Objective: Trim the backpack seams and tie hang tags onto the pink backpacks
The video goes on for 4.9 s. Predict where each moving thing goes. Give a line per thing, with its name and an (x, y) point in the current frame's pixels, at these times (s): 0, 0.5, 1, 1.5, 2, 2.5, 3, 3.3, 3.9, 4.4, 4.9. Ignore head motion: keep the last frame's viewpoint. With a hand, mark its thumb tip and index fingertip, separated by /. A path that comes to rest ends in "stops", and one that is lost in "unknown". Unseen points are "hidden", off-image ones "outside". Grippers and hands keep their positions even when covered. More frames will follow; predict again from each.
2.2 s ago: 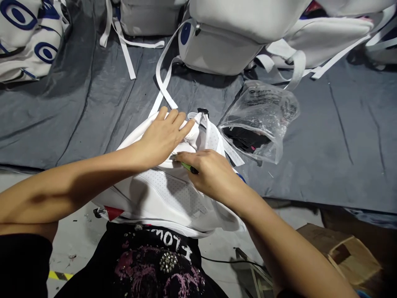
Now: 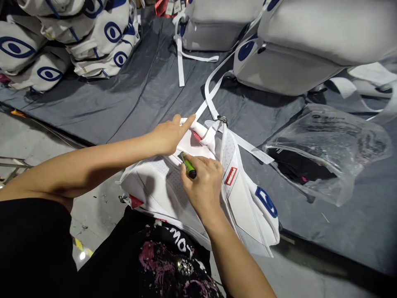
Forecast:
white backpack with blue shark design: (198, 190) (194, 189) (191, 185) (178, 182) (178, 180) (184, 184) (183, 184) (193, 197) (180, 201) (181, 191) (182, 190)
green pen-shaped trimming tool: (188, 166) (185, 163) (185, 162) (185, 158) hidden hidden hidden (302, 171) (230, 200) (220, 155) (185, 161)
black and pink hang tag: hidden hidden hidden hidden hidden hidden (271, 161) (267, 165) (196, 178) (194, 147) (183, 158)
left hand: (171, 144)/(193, 116) (172, 144)/(193, 116) (172, 143)/(192, 117) (172, 140)/(185, 115) (172, 139)/(184, 114) (170, 140)/(185, 114) (170, 139)/(186, 114) (201, 147)/(213, 128) (186, 163)/(188, 167) (161, 157)/(156, 129) (160, 160)/(157, 134)
right hand: (183, 162)/(180, 156) (181, 161)/(179, 154) (181, 162)/(179, 155) (182, 160)/(179, 156) (287, 164)/(283, 150) (278, 160)/(270, 158) (285, 169)/(276, 160) (280, 167)/(273, 159) (205, 185)/(203, 190) (213, 155)/(203, 150) (188, 161)/(187, 164)

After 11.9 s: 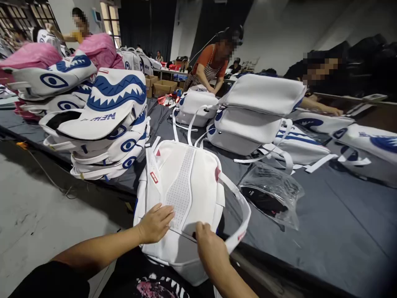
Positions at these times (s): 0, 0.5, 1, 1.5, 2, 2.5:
white backpack with blue shark design: (183, 203) (182, 206) (184, 206) (185, 193) (185, 181) (181, 179)
green pen-shaped trimming tool: hidden (218, 220) (220, 225) (219, 222) (245, 211) (234, 206)
left hand: (171, 228)/(178, 215) (210, 200)/(211, 188) (212, 202)/(209, 195) (210, 174)/(203, 166) (207, 196)/(208, 193) (207, 189)/(204, 193)
right hand: (206, 232)/(199, 231) (212, 213)/(215, 206) (216, 219)/(222, 206) (216, 219)/(221, 206) (247, 203)/(233, 201) (218, 197)/(220, 200)

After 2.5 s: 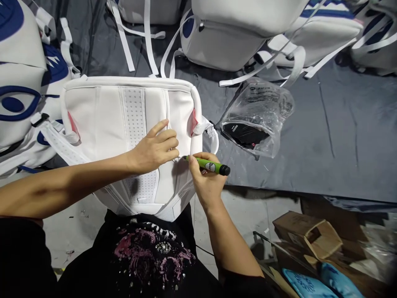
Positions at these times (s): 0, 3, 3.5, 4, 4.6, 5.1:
white backpack with blue shark design: (133, 145) (149, 190) (160, 196) (160, 193) (165, 189) (163, 185)
green pen-shaped trimming tool: (207, 165) hidden (211, 177) (212, 184) (176, 192) (179, 176)
left hand: (173, 149)/(171, 153) (170, 169)/(165, 165) (162, 177)/(167, 173) (164, 184)/(166, 175) (155, 157)/(171, 114) (159, 150)/(171, 116)

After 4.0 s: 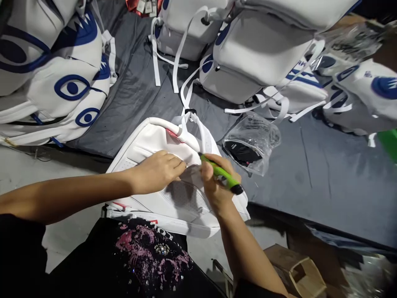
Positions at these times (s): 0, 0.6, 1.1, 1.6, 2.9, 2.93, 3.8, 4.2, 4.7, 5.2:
white backpack with blue shark design: (174, 180) (177, 180) (174, 177) (174, 174) (173, 173) (173, 173) (181, 178) (182, 177) stops
green pen-shaped trimming tool: (221, 174) (191, 178) (193, 167) (185, 163) (179, 160) (179, 160) (170, 158) (172, 160) (170, 158) (165, 156)
left hand: (179, 173)/(180, 167) (171, 153)/(193, 119) (174, 148)/(192, 122) (179, 155)/(194, 122) (180, 148)/(189, 126) (180, 148)/(189, 126) (159, 152)/(180, 119) (151, 148)/(180, 121) (149, 145)/(171, 116) (147, 142)/(173, 118)
right hand: (200, 163)/(200, 157) (181, 173)/(180, 162) (186, 167)/(185, 155) (181, 164)/(176, 160) (174, 159)/(172, 157) (174, 159)/(172, 157) (165, 156)/(162, 150) (166, 159)/(163, 154) (162, 155)/(159, 150) (158, 153)/(156, 149)

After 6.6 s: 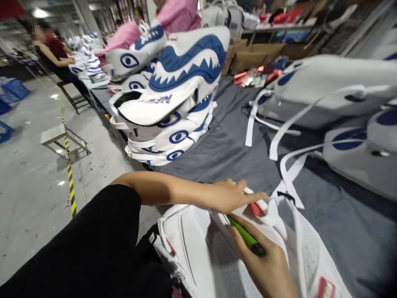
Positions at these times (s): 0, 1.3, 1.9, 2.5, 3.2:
white backpack with blue shark design: (242, 252) (219, 257) (237, 275) outside (231, 275)
green pen-shaped trimming tool: (246, 236) hidden outside outside (240, 234)
black and pink hang tag: hidden hidden outside (254, 248) (232, 225)
left hand: (232, 204)/(268, 194) (214, 191)/(242, 182) (229, 200)/(256, 188) (249, 239)/(248, 237) (210, 215)/(214, 189)
right hand: (231, 227)/(228, 215) outside outside (270, 267)/(266, 273) (244, 233)/(233, 230)

